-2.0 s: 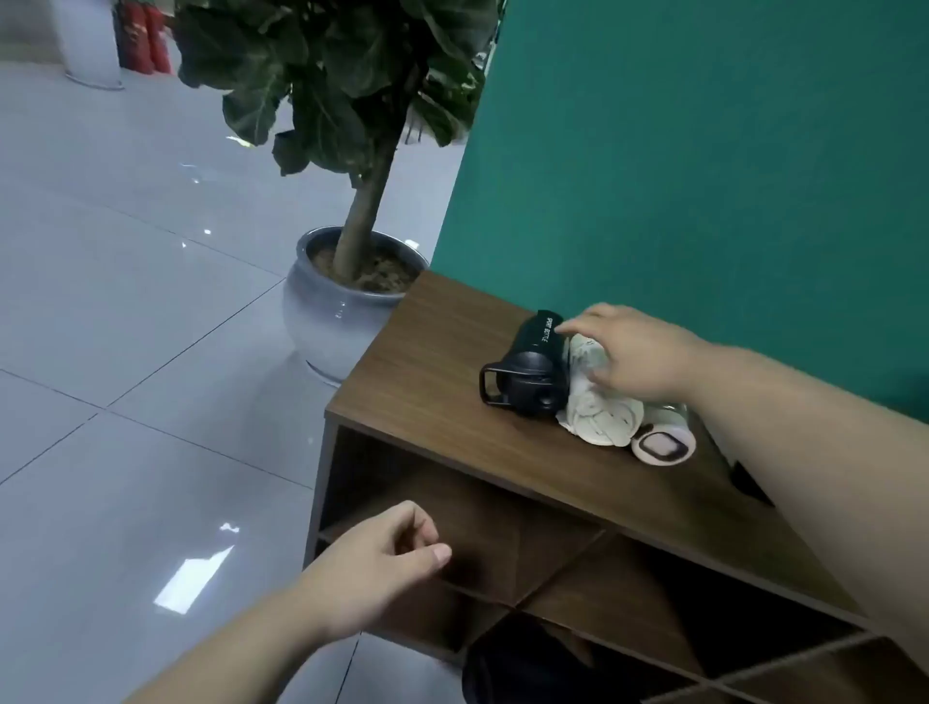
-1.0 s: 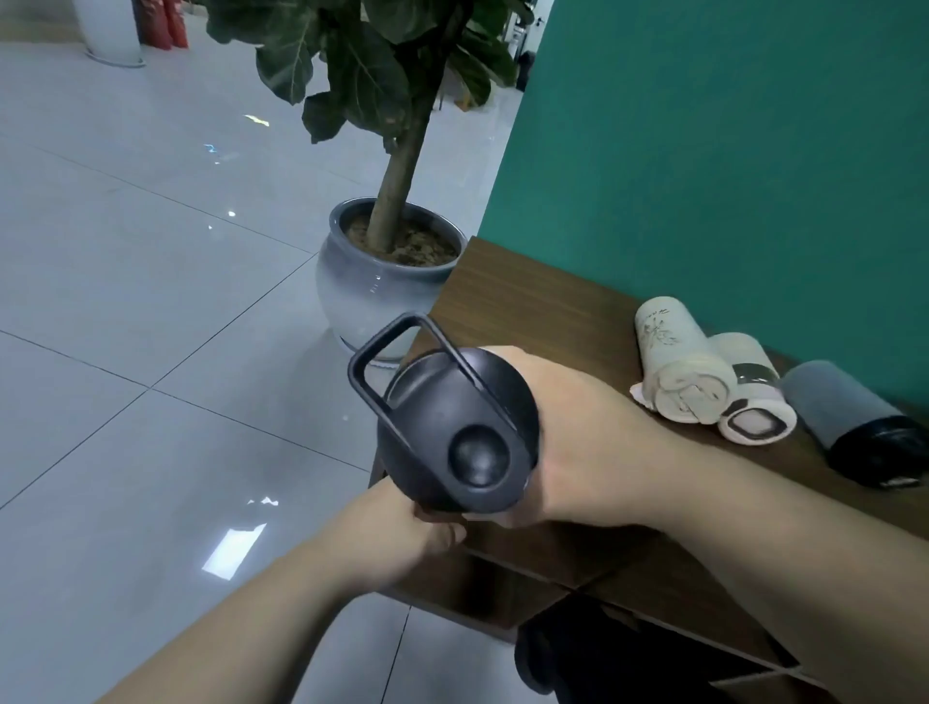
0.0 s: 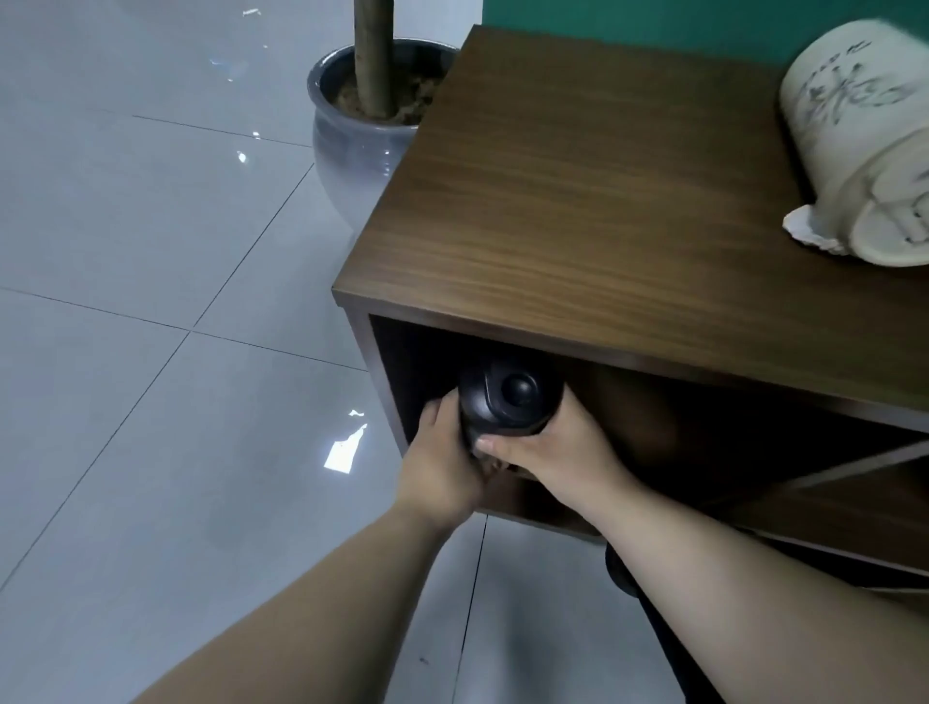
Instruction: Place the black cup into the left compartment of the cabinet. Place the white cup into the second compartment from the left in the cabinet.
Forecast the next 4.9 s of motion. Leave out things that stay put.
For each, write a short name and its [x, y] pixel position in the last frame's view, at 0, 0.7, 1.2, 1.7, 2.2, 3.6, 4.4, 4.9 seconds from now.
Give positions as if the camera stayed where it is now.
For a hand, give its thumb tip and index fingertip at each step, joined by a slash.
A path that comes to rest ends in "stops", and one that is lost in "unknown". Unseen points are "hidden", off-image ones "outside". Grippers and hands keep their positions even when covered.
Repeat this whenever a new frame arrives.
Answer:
white patterned coffee cup with strap: [868, 142] [868, 142] [868, 142] [868, 142] [868, 142] [905, 105] outside [681, 506]
left hand: [497, 448]/[480, 399] [490, 454]/[463, 399] [479, 458]/[460, 403] [473, 456]/[463, 409] [470, 480]/[454, 413] [649, 503]/[616, 518] outside/[645, 426] [622, 608]/[614, 503]
right hand: [484, 460]/[509, 391] [485, 457]/[512, 396] [484, 460]/[521, 406] [476, 456]/[521, 408] [525, 491]/[565, 404] [810, 172]/outside unknown

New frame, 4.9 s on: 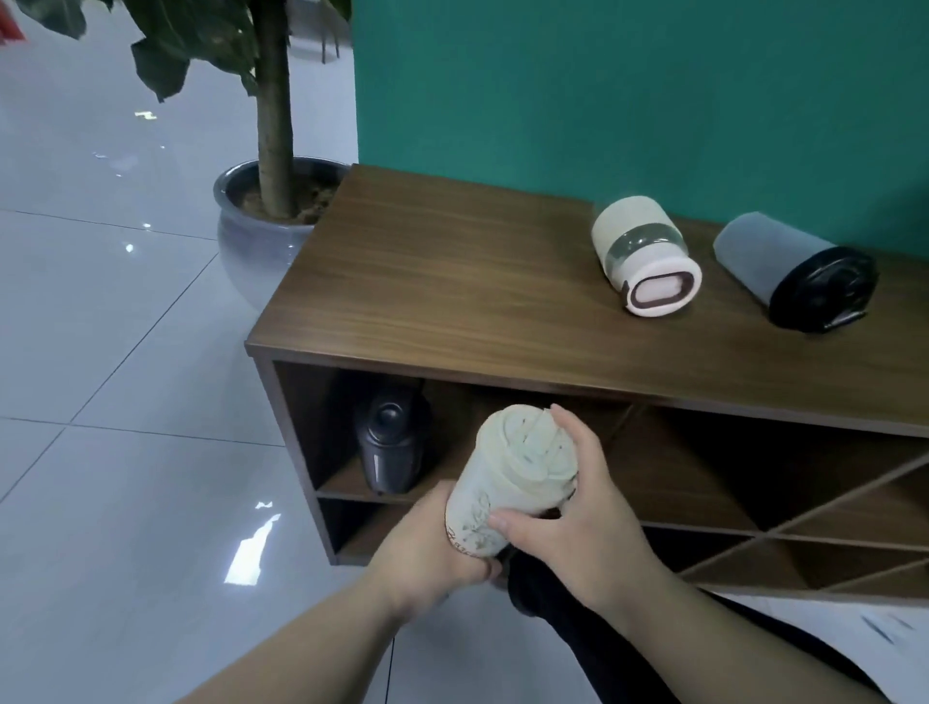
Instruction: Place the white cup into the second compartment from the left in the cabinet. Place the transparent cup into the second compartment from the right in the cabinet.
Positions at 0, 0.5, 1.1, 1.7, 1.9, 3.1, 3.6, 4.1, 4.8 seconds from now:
white patterned coffee cup with strap: [509, 478] [502, 446] [498, 446] [499, 446] [500, 446] [504, 436] stops
transparent cup with pink lid and cream sleeve: [644, 255] [644, 255] [644, 255] [644, 255] [644, 255] [644, 255] [642, 241] [762, 378] [643, 480]
left hand: [491, 579]/[483, 502] [507, 502]/[488, 466] [488, 500]/[461, 455] [490, 507]/[471, 458] [491, 507]/[471, 456] [582, 483]/[581, 467] [570, 461]/[571, 445] [624, 526]/[614, 457] [657, 539]/[618, 492]
right hand: [487, 534]/[538, 405] [479, 473]/[510, 406] [487, 460]/[505, 396] [487, 464]/[512, 404] [488, 465]/[515, 408] [669, 349]/[718, 315] [614, 264]/[690, 272] [836, 401]/outside [667, 494]/[666, 420]

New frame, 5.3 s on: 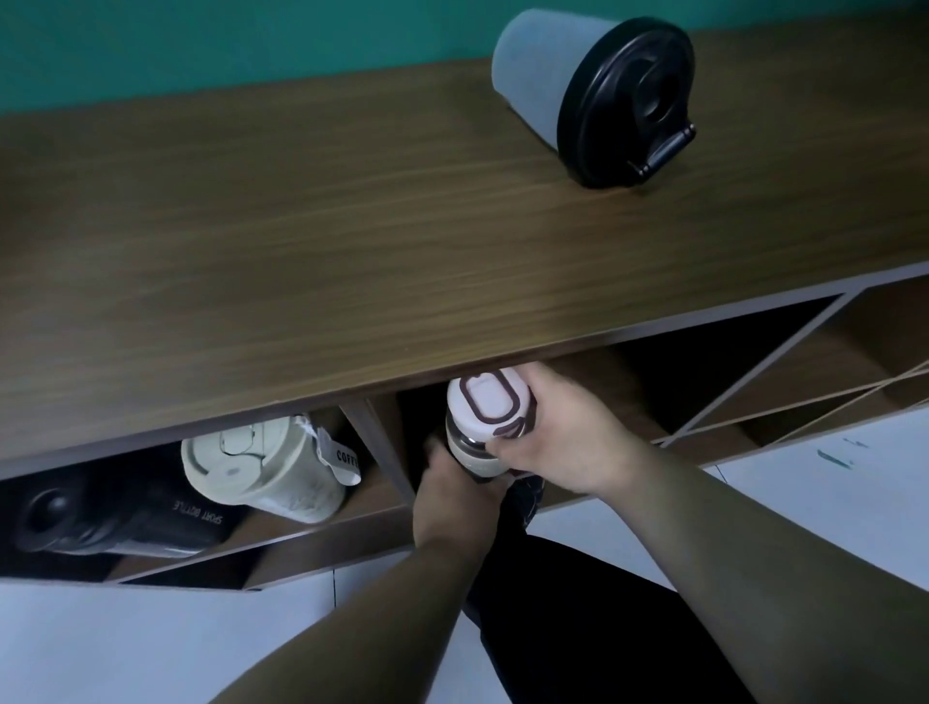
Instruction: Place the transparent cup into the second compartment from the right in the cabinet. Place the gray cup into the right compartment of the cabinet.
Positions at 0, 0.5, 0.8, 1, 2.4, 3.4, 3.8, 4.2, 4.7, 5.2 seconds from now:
gray shaker cup with black lid: [592, 96] [592, 96] [592, 96] [592, 96] [574, 94] [650, 450] [612, 397] stops
left hand: [512, 473]/[462, 447] [500, 476]/[472, 447] [499, 478]/[477, 448] [502, 476]/[476, 445] [529, 428]/[542, 435] [651, 536]/[631, 430] [639, 445]/[595, 398] [608, 449]/[576, 393] [610, 448]/[565, 394] [608, 448]/[564, 396]
right hand: [494, 442]/[490, 389] [489, 441]/[494, 386] [488, 443]/[497, 382] [487, 443]/[496, 380] [562, 22]/[734, 38] [713, 510]/[677, 357] [610, 434]/[649, 321] [604, 424]/[623, 337] [618, 428]/[615, 340] [619, 433]/[613, 341]

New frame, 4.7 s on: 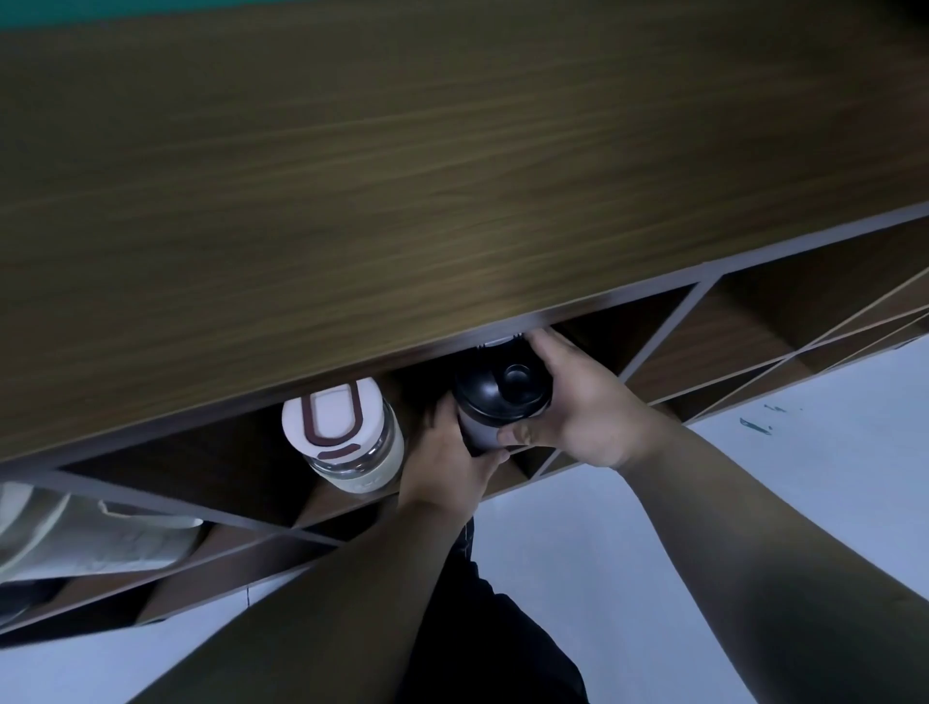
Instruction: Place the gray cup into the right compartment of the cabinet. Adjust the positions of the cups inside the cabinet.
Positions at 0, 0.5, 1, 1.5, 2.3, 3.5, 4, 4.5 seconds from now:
left hand: [507, 450]/[461, 393] [505, 450]/[460, 395] [510, 444]/[461, 391] [504, 446]/[459, 396] [398, 538]/[392, 519] [375, 471]/[318, 409] [383, 497]/[334, 434] [141, 700]/[156, 613]
right hand: [494, 437]/[497, 335] [497, 442]/[496, 335] [492, 452]/[509, 317] [480, 421]/[511, 324] [516, 505]/[505, 466] [290, 459]/[328, 400] [291, 473]/[334, 394] outside/[43, 599]

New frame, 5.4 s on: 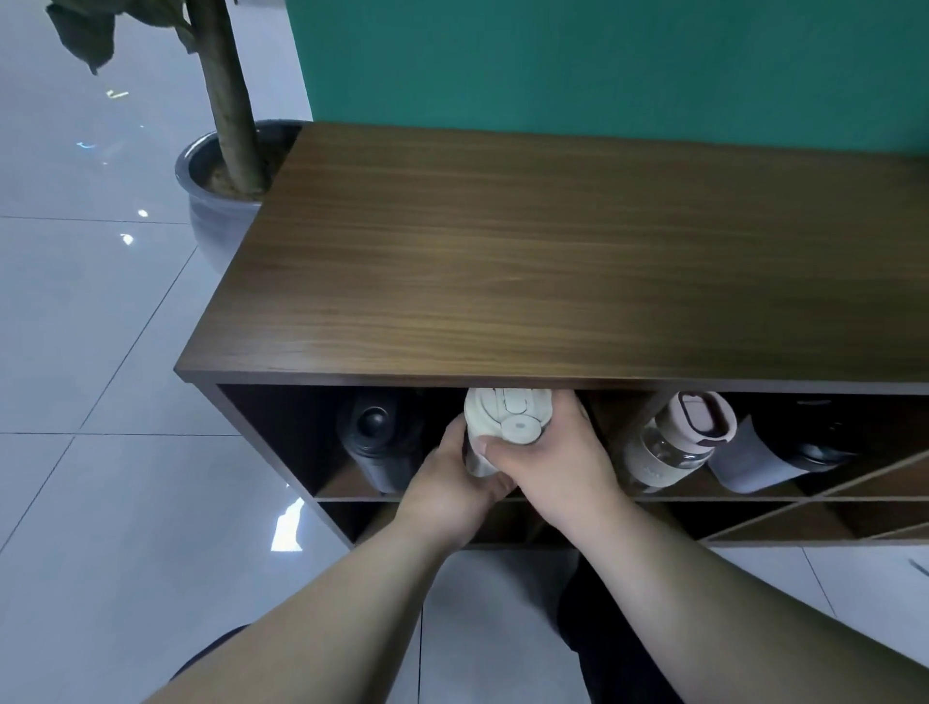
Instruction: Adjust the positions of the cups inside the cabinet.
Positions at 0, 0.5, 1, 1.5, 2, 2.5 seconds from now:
left hand: [518, 478]/[489, 420] [519, 476]/[488, 421] [515, 518]/[509, 480] [386, 498]/[345, 472] [403, 472]/[359, 423] [386, 466]/[358, 446]
right hand: [477, 443]/[521, 390] [479, 447]/[519, 394] [481, 470]/[523, 390] [350, 477]/[422, 381] [332, 461]/[402, 380] [350, 450]/[413, 376]

